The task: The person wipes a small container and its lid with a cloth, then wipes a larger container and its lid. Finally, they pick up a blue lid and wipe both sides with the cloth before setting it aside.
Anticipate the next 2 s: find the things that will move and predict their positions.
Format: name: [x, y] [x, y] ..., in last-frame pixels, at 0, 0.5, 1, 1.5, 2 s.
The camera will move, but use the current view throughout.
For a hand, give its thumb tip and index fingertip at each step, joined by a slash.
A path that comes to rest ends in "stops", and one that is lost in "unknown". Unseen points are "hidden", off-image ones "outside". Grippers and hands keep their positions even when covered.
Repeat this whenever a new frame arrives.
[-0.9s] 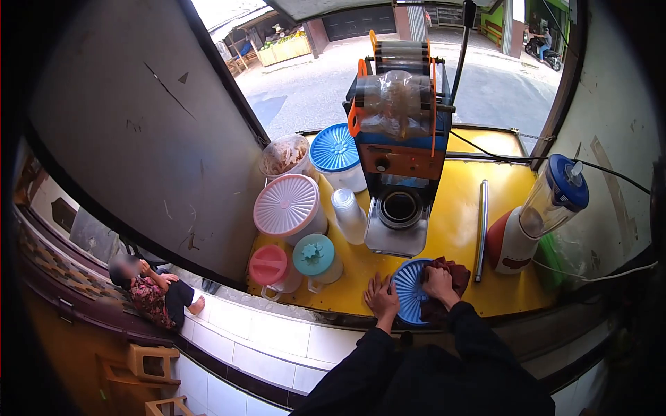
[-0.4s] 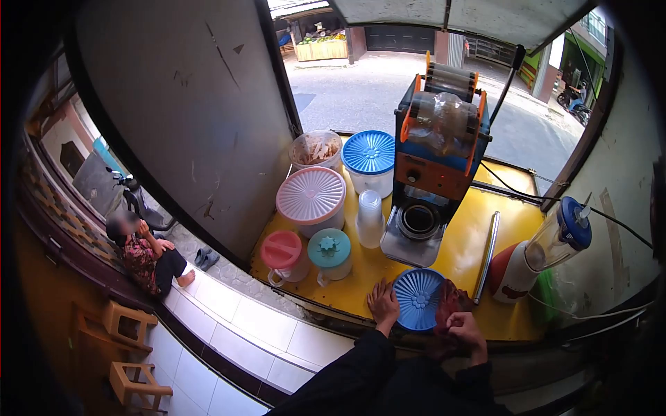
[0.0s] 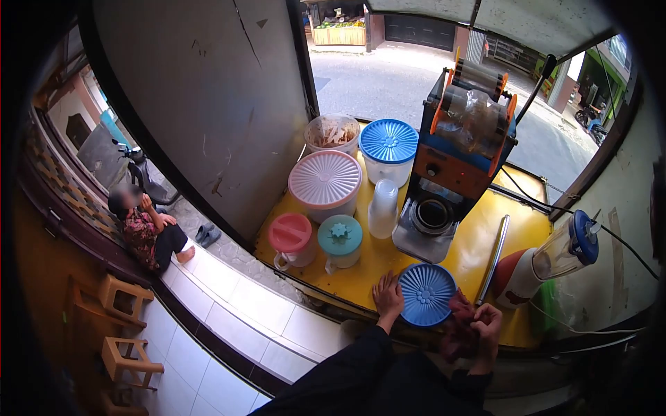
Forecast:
blue ribbed plastic lid: [427, 294] [399, 300] [285, 297] [263, 303] [241, 309]
dark red cloth: [460, 327] [465, 303] [333, 241] [256, 259] [223, 274]
left hand: [399, 286]/[396, 275] [379, 283]/[380, 275] [270, 278]/[268, 251] [248, 276]/[253, 257] [221, 289]/[220, 273]
right hand: [473, 323]/[478, 318] [488, 297]/[493, 291] [333, 224]/[336, 219] [309, 183]/[312, 181] [386, 166]/[387, 162]

